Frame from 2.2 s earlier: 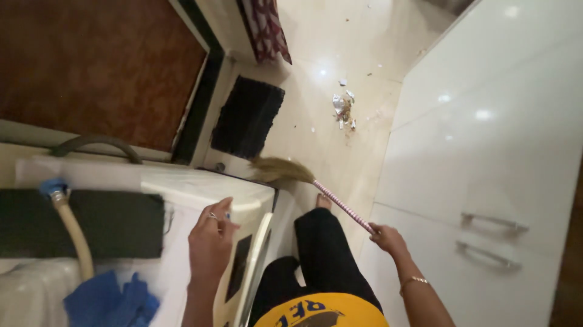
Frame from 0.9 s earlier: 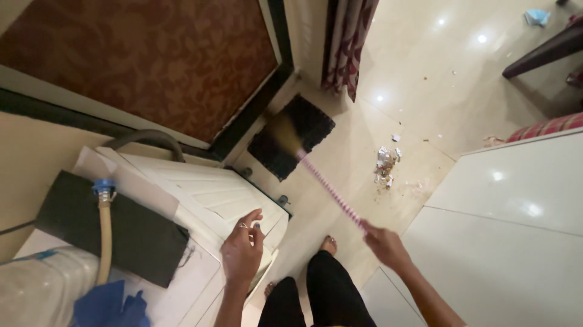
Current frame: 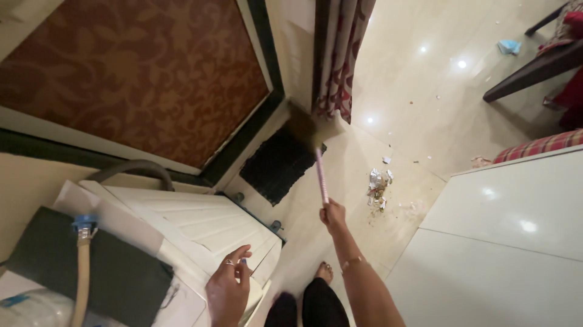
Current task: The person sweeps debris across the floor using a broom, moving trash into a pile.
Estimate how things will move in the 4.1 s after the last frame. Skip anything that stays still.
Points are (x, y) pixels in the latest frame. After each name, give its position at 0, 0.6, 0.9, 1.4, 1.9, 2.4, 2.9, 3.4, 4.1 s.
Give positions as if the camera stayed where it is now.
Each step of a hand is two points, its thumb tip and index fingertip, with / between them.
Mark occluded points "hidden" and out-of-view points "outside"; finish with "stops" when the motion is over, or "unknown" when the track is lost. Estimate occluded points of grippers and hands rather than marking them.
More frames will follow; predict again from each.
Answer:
grass broom with pink striped handle: (319, 159) (346, 177) (335, 209) (347, 222) (361, 226) (362, 230) (283, 196) (322, 133) (319, 146)
left hand: (244, 262)/(247, 246) (249, 265)/(256, 254) (256, 268)/(263, 257) (254, 272)/(263, 263) (256, 273)/(264, 265) (258, 273)/(265, 262) (250, 265)/(254, 250) (244, 262)/(247, 246) (247, 263)/(249, 246)
right hand: (324, 204)/(321, 198) (355, 225)/(357, 220) (360, 306)/(365, 291) outside/(382, 310) (385, 323)/(383, 304) (395, 321)/(392, 305) (358, 221)/(344, 210) (367, 169)/(358, 161) (368, 191)/(359, 179)

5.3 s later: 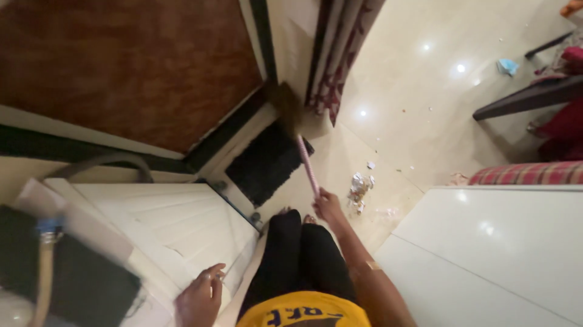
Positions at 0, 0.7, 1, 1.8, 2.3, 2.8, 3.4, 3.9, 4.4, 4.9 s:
grass broom with pink striped handle: (302, 149) (309, 194) (317, 214) (326, 179) (311, 193) (305, 235) (347, 192) (385, 179) (375, 250) (359, 192)
left hand: (216, 277)/(221, 263) (224, 286)/(233, 278) (223, 285)/(232, 275) (221, 279)/(230, 268) (222, 280)/(230, 269) (233, 284)/(239, 255) (297, 230)/(302, 192) (365, 204)/(382, 175) (396, 27)/outside (408, 21)/outside
right hand: (318, 199)/(318, 189) (323, 266)/(327, 256) (318, 291)/(325, 277) (327, 245)/(332, 235) (327, 261)/(330, 250) (340, 323)/(341, 305) (375, 286)/(376, 268) (379, 256)/(385, 246) (323, 270)/(329, 273) (300, 198)/(310, 203)

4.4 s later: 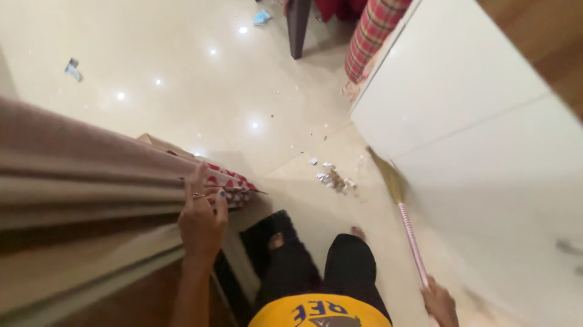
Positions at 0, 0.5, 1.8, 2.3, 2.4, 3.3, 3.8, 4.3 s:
grass broom with pink striped handle: (404, 216) (344, 209) (264, 151) (302, 148) (322, 154) (321, 110) (313, 75) (257, 92)
pile of foil scraps and debris: (333, 178) (328, 180) (256, 128) (257, 125) stops
pink curtain with red pattern: (109, 173) (109, 173) (78, 160) (64, 156) (67, 160) (129, 143) (111, 149) (85, 162)
left hand: (217, 196)/(198, 165) (211, 165)/(198, 140) (195, 145)/(197, 140) (201, 148)/(202, 146) (199, 153)/(204, 147) (227, 130)/(227, 125) (219, 120)/(215, 113) (186, 121)/(181, 112)
right hand: (414, 279)/(416, 270) (336, 273)/(342, 261) (266, 218)/(274, 207) (321, 246)/(326, 227) (327, 243)/(336, 228) (341, 154)/(341, 146) (341, 137)/(344, 126) (283, 125)/(281, 121)

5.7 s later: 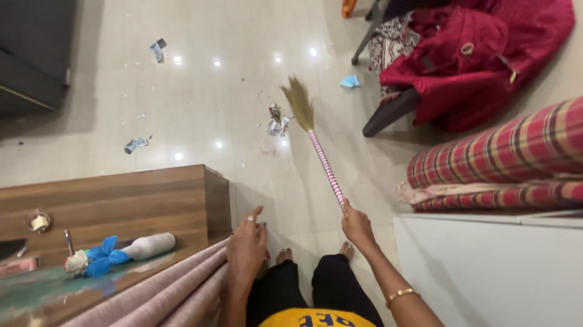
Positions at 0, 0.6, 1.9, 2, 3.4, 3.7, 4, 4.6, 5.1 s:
grass broom with pink striped handle: (317, 145) (332, 72) (314, 197) (312, 224) (368, 159) (338, 125) (351, 183) (337, 93) (324, 97)
pile of foil scraps and debris: (277, 122) (283, 117) (283, 117) (283, 117) (283, 117) (283, 117) (283, 117) (274, 93) (264, 57)
pink curtain with red pattern: (178, 291) outside outside outside (242, 268) (268, 260) (257, 250) (257, 250) (224, 279)
left hand: (262, 224)/(260, 207) (362, 161)/(355, 150) (349, 281)/(330, 273) (349, 276)/(330, 270) (348, 216)/(330, 208) (354, 199)/(339, 190) (352, 204)/(338, 196) (350, 204)/(335, 196) (324, 204)/(311, 194)
right hand: (343, 215)/(344, 197) (400, 150)/(392, 135) (397, 207)/(383, 199) (382, 212)/(369, 208) (429, 148)/(417, 149) (403, 133)/(392, 133) (425, 174)/(410, 173) (391, 110)/(383, 107) (389, 139)/(382, 128)

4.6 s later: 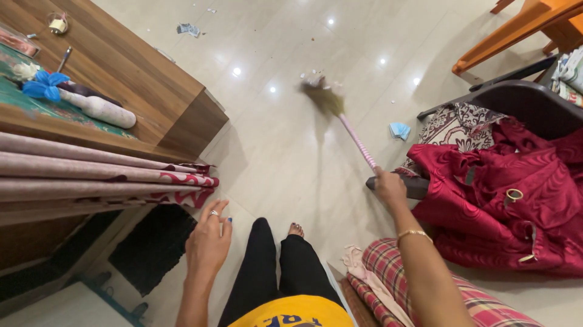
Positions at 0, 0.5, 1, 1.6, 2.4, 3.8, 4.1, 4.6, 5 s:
grass broom with pink striped handle: (347, 125) (322, 117) (290, 119) (267, 138) (189, 97) (145, 51) (218, 45) (253, 178) (287, 118)
pile of foil scraps and debris: (317, 82) (329, 42) (337, 52) stops
pink curtain with red pattern: (100, 180) (34, 179) outside outside outside outside outside (52, 167) (16, 188)
left hand: (226, 221)/(225, 203) (205, 200)/(206, 183) (169, 166)/(173, 151) (120, 170)/(124, 156) (119, 167)/(121, 155) (137, 112)/(131, 103) (168, 105)/(170, 95) (178, 129)/(180, 127) (160, 164)/(163, 158)
right hand: (378, 181)/(376, 173) (342, 202)/(347, 188) (340, 216)/(346, 196) (294, 208)/(299, 194) (260, 179)/(262, 163) (235, 108)/(232, 93) (287, 118)/(289, 106) (319, 194)/(312, 184) (338, 177)/(338, 163)

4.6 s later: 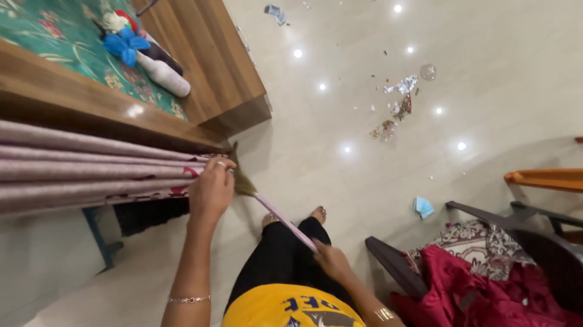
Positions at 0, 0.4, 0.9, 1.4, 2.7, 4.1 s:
grass broom with pink striped handle: (269, 206) (328, 166) (305, 180) (316, 229) (349, 230) outside
pink curtain with red pattern: (100, 170) (61, 170) (63, 163) (113, 161) hidden hidden
left hand: (228, 167)/(230, 162) (196, 189)/(201, 180) (192, 197)/(199, 186) (256, 192)/(263, 184) (375, 86)/(380, 90) (377, 256)/(381, 258)
right hand: (321, 255)/(319, 240) (346, 248)/(352, 234) (322, 244)/(328, 234) (363, 303)/(360, 287) (269, 266)/(277, 266) outside

